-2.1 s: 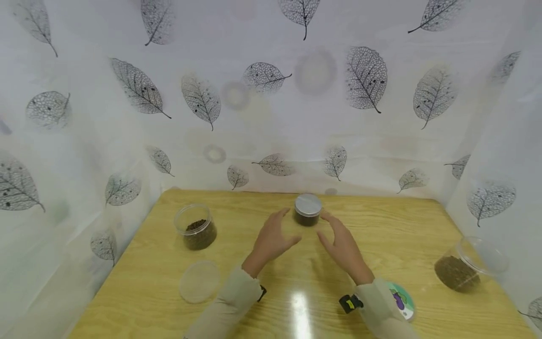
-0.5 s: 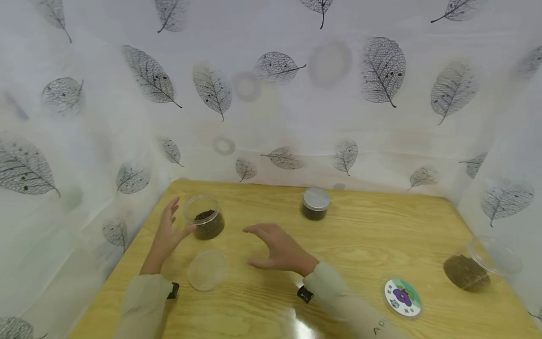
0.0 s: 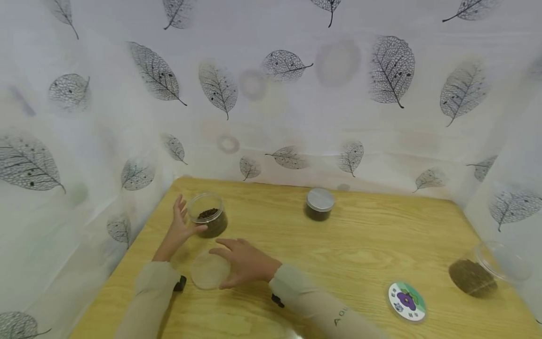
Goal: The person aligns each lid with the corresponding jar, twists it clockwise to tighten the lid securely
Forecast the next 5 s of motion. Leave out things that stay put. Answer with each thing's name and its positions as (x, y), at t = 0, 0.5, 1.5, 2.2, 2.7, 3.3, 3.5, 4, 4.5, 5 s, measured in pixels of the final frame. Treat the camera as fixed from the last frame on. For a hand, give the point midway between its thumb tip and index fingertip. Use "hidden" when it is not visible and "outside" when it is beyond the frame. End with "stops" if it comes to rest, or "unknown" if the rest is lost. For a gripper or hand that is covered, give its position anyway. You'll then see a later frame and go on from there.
clear round jar with dark contents: (208, 216) (209, 216) (208, 216) (209, 216) (209, 216) (212, 219) (215, 221) (224, 224) (237, 235) (248, 244)
translucent plastic lid: (210, 269) (210, 270) (221, 269) (222, 270) (223, 271) (228, 272) (235, 271) (254, 262) (273, 258) (288, 250)
left hand: (192, 211) (197, 213) (200, 215) (202, 214) (204, 214) (208, 215) (211, 216) (221, 220) (235, 231) (249, 241)
right hand: (214, 269) (211, 281) (220, 276) (218, 278) (216, 278) (223, 276) (230, 273) (250, 265) (268, 262) (284, 251)

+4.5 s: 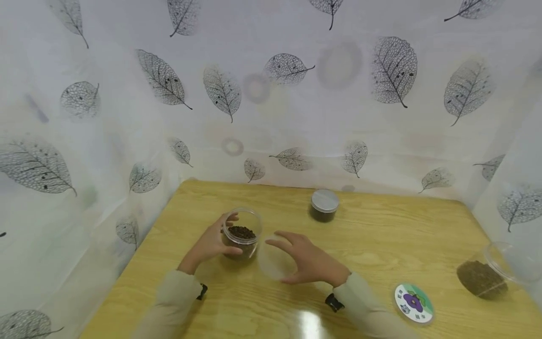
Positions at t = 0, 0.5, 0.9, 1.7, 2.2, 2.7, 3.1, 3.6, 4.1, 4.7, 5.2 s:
clear round jar with dark contents: (241, 235) (251, 245) (265, 252) (275, 258) (275, 260) (275, 260) (275, 260) (276, 263) (276, 263) stops
translucent plastic lid: (276, 258) (291, 250) (299, 250) (291, 255) (288, 258) (288, 258) (288, 259) (288, 260) (290, 262) (292, 261) (295, 261)
left hand: (240, 231) (253, 242) (265, 253) (275, 260) (276, 261) unknown
right hand: (272, 262) (288, 252) (294, 250) (286, 257) (286, 259) (286, 260) (286, 261) (286, 264) (288, 266) (290, 264) (296, 263)

